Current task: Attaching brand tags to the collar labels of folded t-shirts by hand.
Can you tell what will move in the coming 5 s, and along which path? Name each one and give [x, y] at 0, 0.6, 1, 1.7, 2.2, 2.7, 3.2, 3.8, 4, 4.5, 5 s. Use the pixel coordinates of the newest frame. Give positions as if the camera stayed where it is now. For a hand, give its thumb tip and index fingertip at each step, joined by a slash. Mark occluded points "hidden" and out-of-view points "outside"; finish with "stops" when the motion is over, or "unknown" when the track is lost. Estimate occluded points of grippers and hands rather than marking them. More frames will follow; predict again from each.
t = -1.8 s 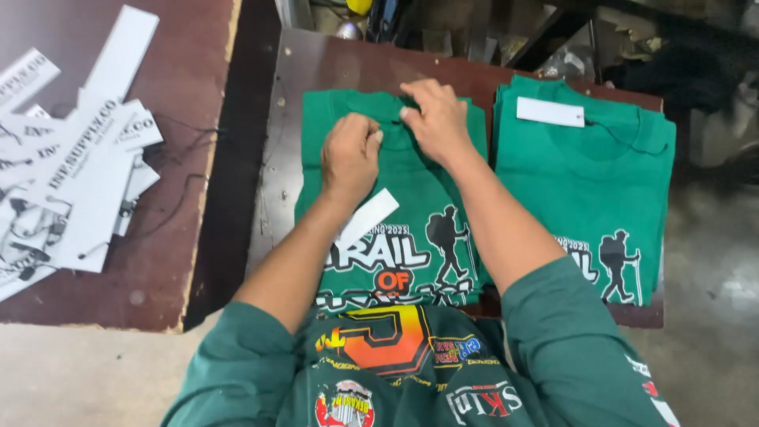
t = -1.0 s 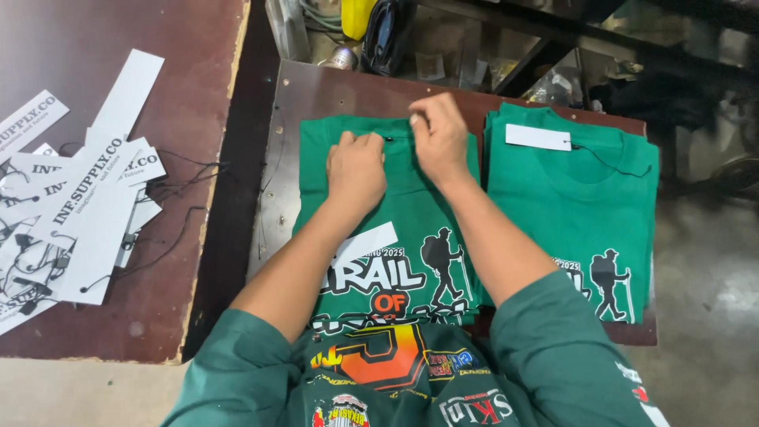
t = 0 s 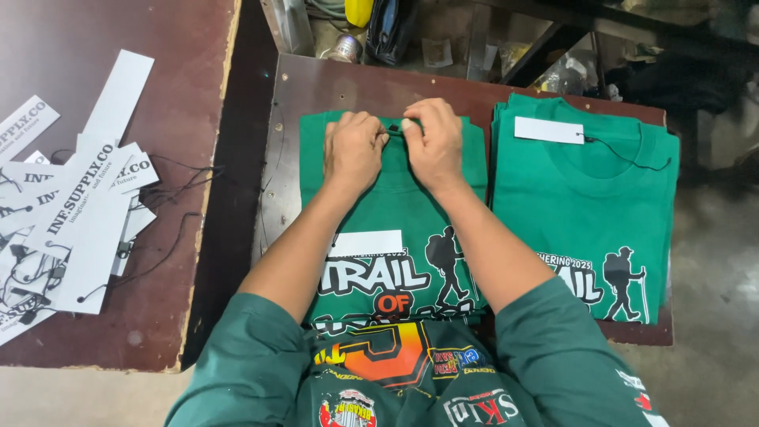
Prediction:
right hand: [405, 119]/[405, 119] [404, 137]/[405, 135] [399, 136]/[402, 129] [398, 138]/[402, 138] stops

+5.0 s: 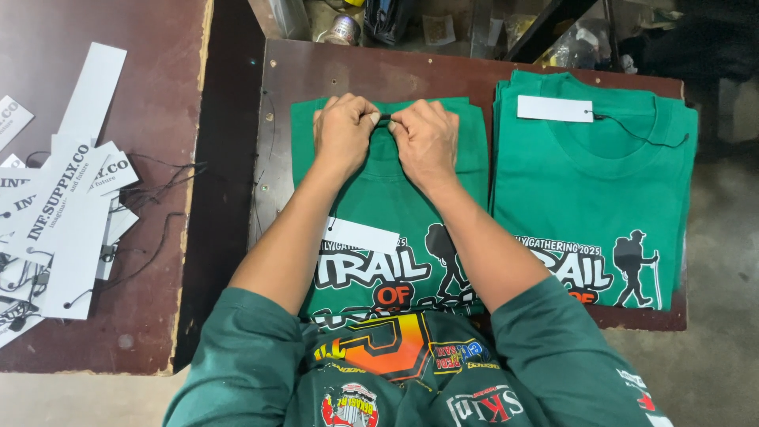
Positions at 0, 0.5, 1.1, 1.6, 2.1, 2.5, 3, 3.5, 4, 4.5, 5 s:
white brand tag with black string: [362, 235] [361, 234] [360, 235] [360, 234] [359, 235] [359, 235] [360, 234] [366, 220] [400, 149] [407, 129] [415, 130]
left hand: [375, 115]/[374, 120] [378, 117]/[377, 119] [375, 104]/[375, 113] [373, 113]/[371, 116] [374, 113]/[370, 117] [382, 112]/[375, 118] [381, 118]/[376, 121] [371, 102]/[376, 106] [390, 92]/[386, 88] [398, 87]/[389, 86] [458, 223]/[455, 194]
right hand: [391, 123]/[394, 125] [390, 122]/[392, 123] [389, 122]/[392, 124] [390, 121]/[392, 123] [390, 121]/[392, 122] [390, 121]/[392, 122] [390, 117]/[396, 121] [435, 107]/[439, 108] [540, 136]/[538, 144] [539, 133]/[537, 144] [532, 136]/[533, 146]

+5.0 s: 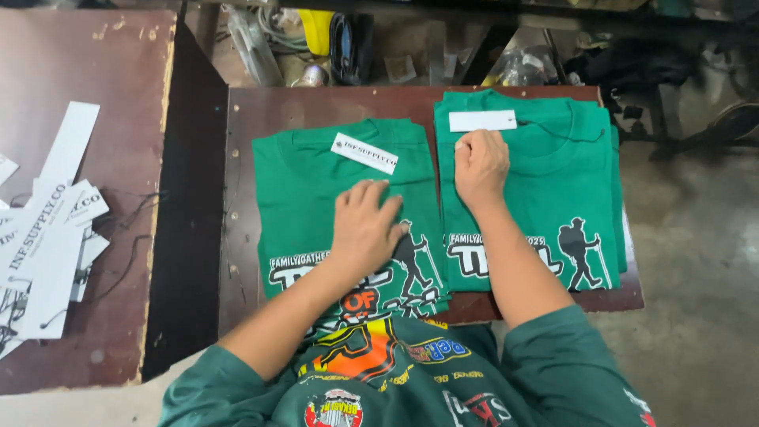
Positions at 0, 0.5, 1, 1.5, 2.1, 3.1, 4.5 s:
folded green printed t-shirt: [349, 219] [349, 219] [346, 218] [345, 219] [341, 223] [343, 219] [547, 180]
white brand tag with black string: [364, 153] [364, 153] [364, 153] [364, 153] [364, 153] [364, 153] [493, 83]
left hand: [406, 226]/[399, 200] [405, 324]/[415, 271] [411, 299]/[413, 281] [399, 279]/[408, 261] [370, 268]/[381, 241] [402, 294]/[402, 258] [529, 269]/[542, 242]
right hand: [463, 144]/[465, 153] [465, 145]/[466, 153] [468, 145]/[466, 152] [464, 144]/[464, 152] [472, 143]/[471, 136] [407, 165]/[420, 120] [587, 106]/[613, 44]

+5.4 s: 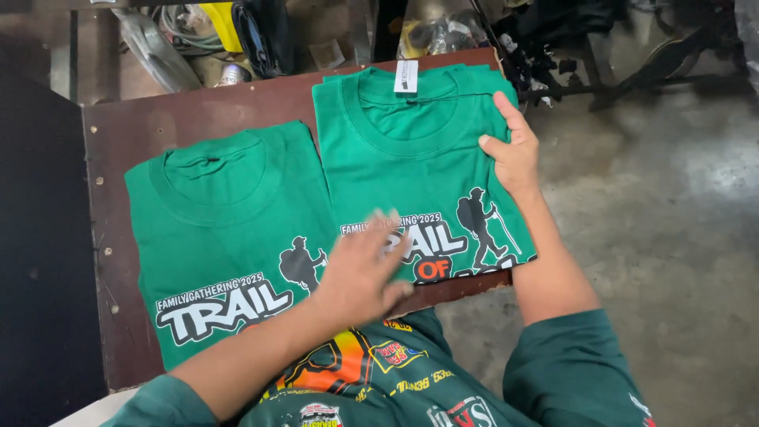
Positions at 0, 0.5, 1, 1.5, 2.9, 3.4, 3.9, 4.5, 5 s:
left hand: [416, 286]/[410, 238] [326, 94]/[318, 102] [388, 145]/[359, 100] [414, 201]/[384, 140] [350, 244]/[337, 245] [361, 230]/[338, 212] [357, 236]/[341, 187] outside outside
right hand: [486, 139]/[504, 94] [491, 136]/[509, 95] [494, 128]/[513, 82] [449, 136]/[462, 97] [508, 141]/[519, 141] [503, 127]/[521, 102] [429, 143]/[445, 103] [69, 242]/[44, 219] outside

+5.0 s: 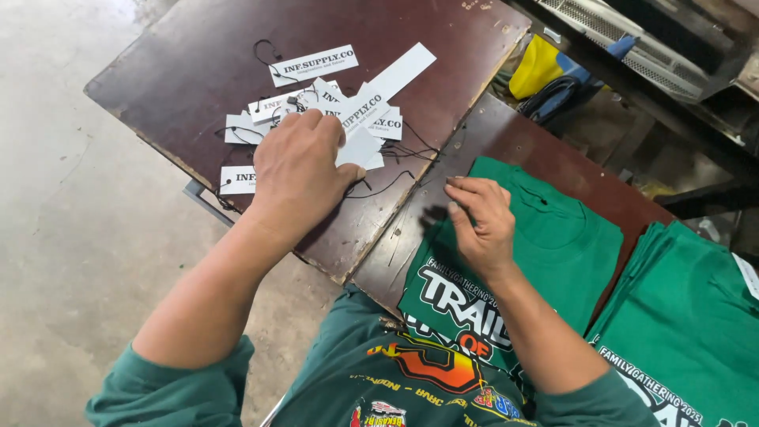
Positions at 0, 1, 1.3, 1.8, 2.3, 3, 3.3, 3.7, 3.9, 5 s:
white brand tag with black string: hidden [518, 222] [507, 216] [495, 226] [487, 238] [487, 239] [486, 238] [488, 239] [486, 238] hidden
left hand: [353, 170]/[334, 145] [514, 233]/[500, 226] [520, 261]/[527, 220] [511, 275]/[503, 275] [530, 310]/[538, 294] [530, 316]/[541, 295] [533, 320]/[539, 303] [538, 316]/[541, 310] [534, 299]/[535, 300] [539, 218]/[528, 217]
right hand: [450, 203]/[445, 191] [541, 280]/[537, 278] [542, 285]/[540, 286] [554, 290]/[550, 293] [529, 296]/[533, 305] [541, 295]/[540, 308] [540, 302]/[542, 317] [548, 307]/[553, 328] [550, 298]/[549, 312] [571, 185]/[582, 181]

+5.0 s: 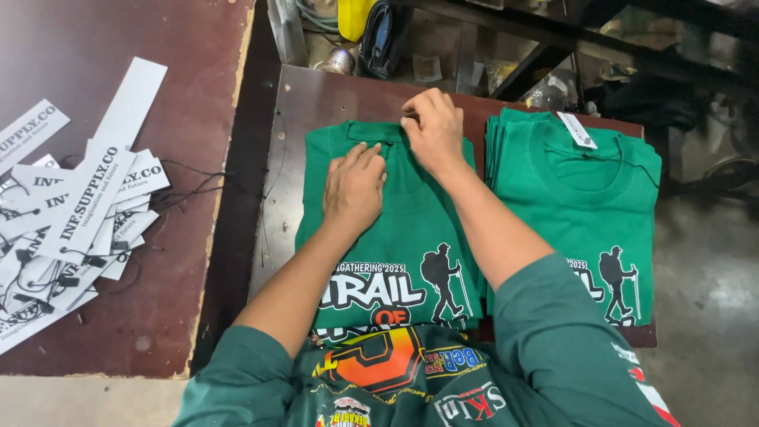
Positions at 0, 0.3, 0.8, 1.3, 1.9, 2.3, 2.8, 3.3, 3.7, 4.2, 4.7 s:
folded green printed t-shirt: [391, 225] [391, 225] [393, 226] [394, 185] [393, 180] [401, 212] stops
left hand: [387, 171]/[378, 174] [379, 171]/[371, 173] [372, 169]/[368, 170] [375, 123]/[370, 125] [364, 137]/[363, 138] [376, 149]/[371, 152] [380, 143]/[372, 142] [369, 106]/[363, 115] [378, 104]/[368, 110] [371, 97]/[362, 114] [398, 120]/[390, 121]
right hand: [403, 122]/[409, 114] [410, 153]/[411, 147] [405, 330]/[402, 292] [398, 274]/[393, 258] [409, 255]/[408, 258] [417, 295]/[421, 303] [416, 182]/[414, 166] [416, 158]/[414, 145] [415, 134]/[422, 125] [416, 121]/[418, 113] [407, 139]/[407, 130]

